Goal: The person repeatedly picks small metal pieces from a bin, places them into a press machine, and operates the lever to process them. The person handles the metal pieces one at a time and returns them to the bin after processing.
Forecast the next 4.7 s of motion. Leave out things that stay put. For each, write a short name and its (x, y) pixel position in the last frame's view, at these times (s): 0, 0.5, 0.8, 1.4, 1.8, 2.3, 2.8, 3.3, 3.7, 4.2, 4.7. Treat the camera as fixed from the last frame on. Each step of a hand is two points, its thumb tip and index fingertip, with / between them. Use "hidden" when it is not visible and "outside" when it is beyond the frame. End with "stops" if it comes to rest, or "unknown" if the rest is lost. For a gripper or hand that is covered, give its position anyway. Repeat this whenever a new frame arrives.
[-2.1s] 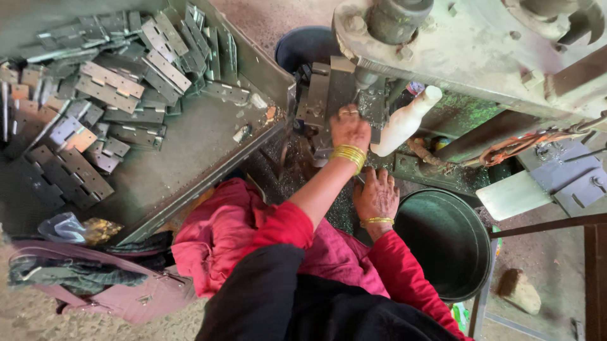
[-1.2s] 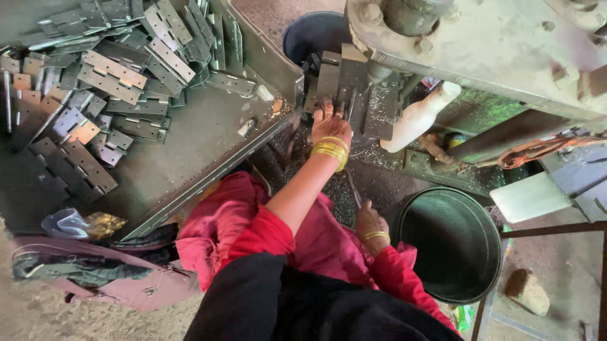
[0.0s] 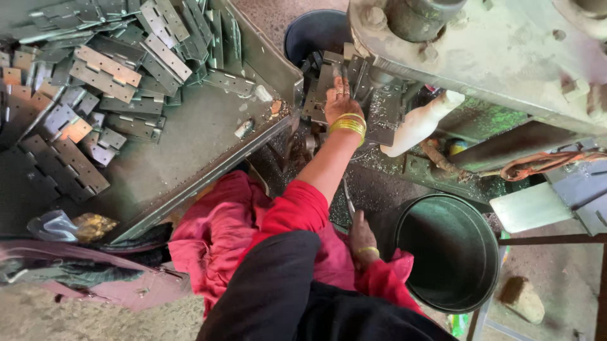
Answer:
metal press lever: (349, 201) (361, 171) (361, 169) (360, 174) (363, 179) (351, 202) (352, 201) (351, 201) (355, 201) (350, 200) (356, 176)
steel hinge: (47, 169) (47, 169) (56, 172) (246, 124) (351, 101) (353, 89) (357, 88) (355, 89) (352, 81) (355, 77) (348, 122)
steel hinge: (79, 169) (79, 169) (75, 154) (169, 167) (173, 165) stops
left hand: (344, 113)/(343, 102) (276, 144)/(278, 134) (105, 159)/(94, 156) (230, 126)/(230, 122) (348, 141)/(349, 129) (344, 144)/(342, 133) (348, 125)/(343, 121) (354, 121)/(349, 115) (349, 108)/(347, 99) (349, 104)/(347, 96) (340, 145)/(340, 127)
right hand: (357, 222)/(363, 214) (375, 185)/(391, 172) (380, 173)/(386, 163) (370, 178)/(374, 173) (364, 185)/(375, 174) (358, 221)/(361, 214) (359, 220)/(366, 212) (357, 218)/(363, 210) (362, 219)/(369, 209) (355, 218)/(363, 212) (364, 187)/(378, 171)

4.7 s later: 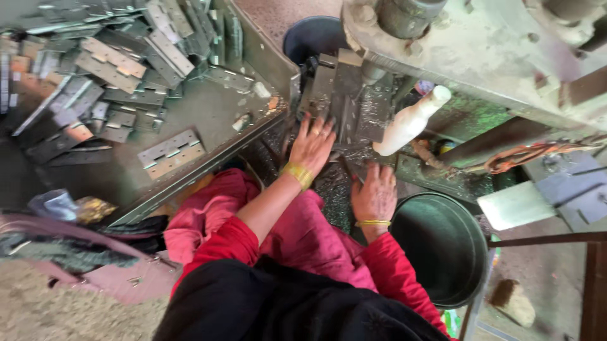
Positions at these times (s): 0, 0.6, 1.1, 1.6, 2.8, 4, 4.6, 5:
metal press lever: (349, 170) (352, 172) (344, 196) (343, 201) (351, 192) (354, 167) (354, 164) (349, 178)
steel hinge: (341, 116) (345, 100) (343, 108) (340, 107) (348, 78) (350, 71) stops
steel hinge: (172, 154) (172, 154) (172, 154) (172, 154) (172, 154) (174, 155) (319, 117) (341, 102)
left hand: (334, 141)/(334, 125) (348, 135)/(338, 129) (336, 137)/(338, 124) (335, 135)/(341, 119) (340, 113)/(337, 107) (162, 161)/(149, 149) (318, 143)/(317, 125) (335, 141)/(337, 130)
right hand: (356, 181)/(370, 165) (355, 179)/(365, 166) (347, 210)/(354, 206) (338, 209)/(347, 210) (345, 207)/(356, 208) (367, 156)/(376, 153) (361, 160)/(368, 158) (348, 190)/(358, 182)

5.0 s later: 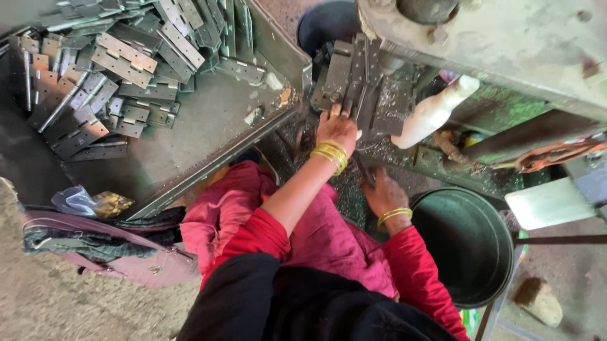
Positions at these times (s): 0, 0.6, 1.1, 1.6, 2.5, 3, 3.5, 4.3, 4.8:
metal press lever: (365, 172) (362, 187) (358, 190) (357, 193) (396, 146) (366, 180) (365, 185) (366, 179) (368, 179)
steel hinge: (357, 93) (362, 88) (363, 72) (363, 63) (365, 80) (361, 93) (361, 86) (365, 75) (366, 68)
left hand: (351, 133)/(353, 122) (357, 114)/(350, 112) (355, 110)/(356, 95) (358, 102)/(356, 92) (376, 112)/(375, 108) (352, 133)/(349, 123) (353, 116)/(351, 105) (351, 116)/(352, 107) (358, 100)/(357, 89)
right hand: (363, 184)/(375, 176) (360, 201)/(370, 200) (357, 196)/(366, 199) (354, 202)/(365, 198) (393, 146)/(403, 140) (362, 187)/(371, 182) (360, 195)/(371, 197) stops

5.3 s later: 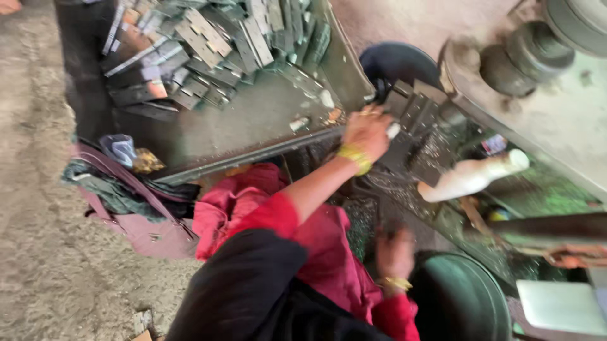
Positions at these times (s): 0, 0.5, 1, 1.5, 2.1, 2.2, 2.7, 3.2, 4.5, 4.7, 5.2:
metal press lever: (379, 220) (399, 208) (391, 197) (417, 202) (417, 202) (417, 202) (417, 202) (417, 202) (397, 200) (383, 212) (379, 224)
steel hinge: (303, 83) (306, 84) (242, 109) (326, 166) (349, 189) (351, 187) (377, 176) (360, 193) (398, 147) (406, 131) (417, 121)
left hand: (383, 133)/(388, 120) (302, 91)/(302, 85) (245, 116)/(238, 109) (320, 175)/(322, 152) (344, 180)/(346, 170) (350, 180)/(350, 172) (338, 171)/(343, 167) (358, 187)/(354, 179) (386, 171)/(381, 160) (384, 171)/(382, 165) (389, 159)/(384, 157)
right hand: (382, 229)/(396, 225) (419, 198)/(427, 195) (404, 194)/(411, 190) (329, 210)/(334, 177) (353, 207)/(350, 190) (355, 204)/(352, 188) (364, 195)/(377, 179) (359, 207)/(358, 197) (403, 210)/(411, 205) (388, 226)/(392, 225) (371, 235)/(382, 240)

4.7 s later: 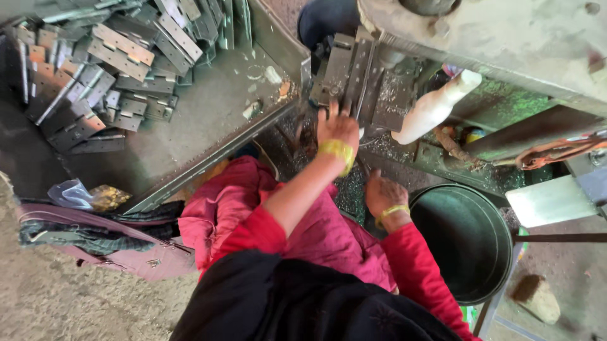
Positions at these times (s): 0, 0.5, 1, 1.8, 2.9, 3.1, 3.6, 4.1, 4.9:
metal press lever: (364, 169) (366, 181) (367, 179) (361, 188) (378, 155) (362, 184) (361, 182) (358, 184) (365, 180)
steel hinge: (358, 83) (366, 70) (366, 71) (363, 54) (357, 100) (360, 88) (359, 89) (360, 79) (363, 66)
left hand: (351, 129)/(349, 124) (352, 116)/(348, 115) (354, 106)/(355, 100) (356, 86)/(355, 76) (348, 136)/(343, 131) (352, 126)/(349, 118) (346, 126)/(345, 122) (350, 113)/(349, 108) (344, 105)/(345, 101)
right hand: (373, 180)/(377, 178) (362, 193)/(373, 195) (361, 194)/(368, 198) (355, 199)/(367, 199) (378, 157)/(385, 149) (359, 185)/(368, 180) (355, 194)/(363, 194) (355, 196)/(365, 198) (358, 193)/(369, 195)

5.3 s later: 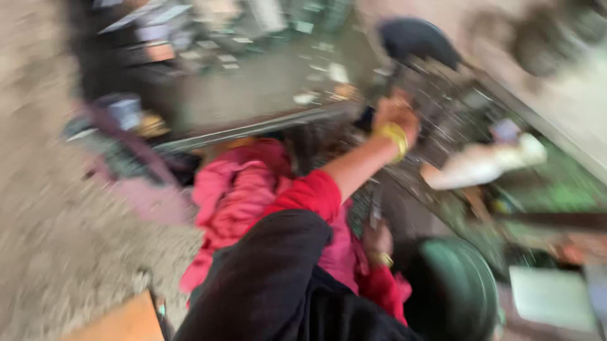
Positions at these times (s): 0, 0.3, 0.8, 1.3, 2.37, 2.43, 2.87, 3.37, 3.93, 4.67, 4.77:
metal press lever: (375, 207) (398, 194) (408, 186) (412, 186) (411, 184) (411, 183) (405, 186) (400, 193) (367, 208) (374, 207) (366, 209)
steel hinge: (422, 99) (436, 91) (436, 91) (436, 91) (436, 91) (436, 91) (436, 91) (436, 91) hidden hidden hidden
steel hinge: hidden hidden hidden hidden (199, 57) (205, 61) (215, 71) (409, 131) (412, 123) (423, 115) (423, 115)
steel hinge: hidden (192, 53) (189, 47) (229, 99) stops
steel hinge: hidden (222, 56) (224, 54) (271, 87) stops
left hand: (403, 126)/(406, 115) (274, 102)/(273, 96) (222, 60)/(211, 42) (197, 59)/(172, 17) (201, 65)/(196, 35) (200, 68)/(199, 45) (210, 81)/(210, 66) (394, 159)/(407, 142) (387, 149)/(393, 142) (395, 139)/(393, 129) (398, 137)/(398, 124)
right hand: (367, 217)/(376, 219) (430, 195)/(447, 193) (452, 182)/(458, 184) (448, 182)/(453, 180) (436, 173)/(440, 173) (436, 173)/(440, 174) (429, 174)/(435, 177) (404, 194)/(414, 191) (358, 215)/(364, 221) (364, 214)/(368, 218) (359, 215)/(363, 219)

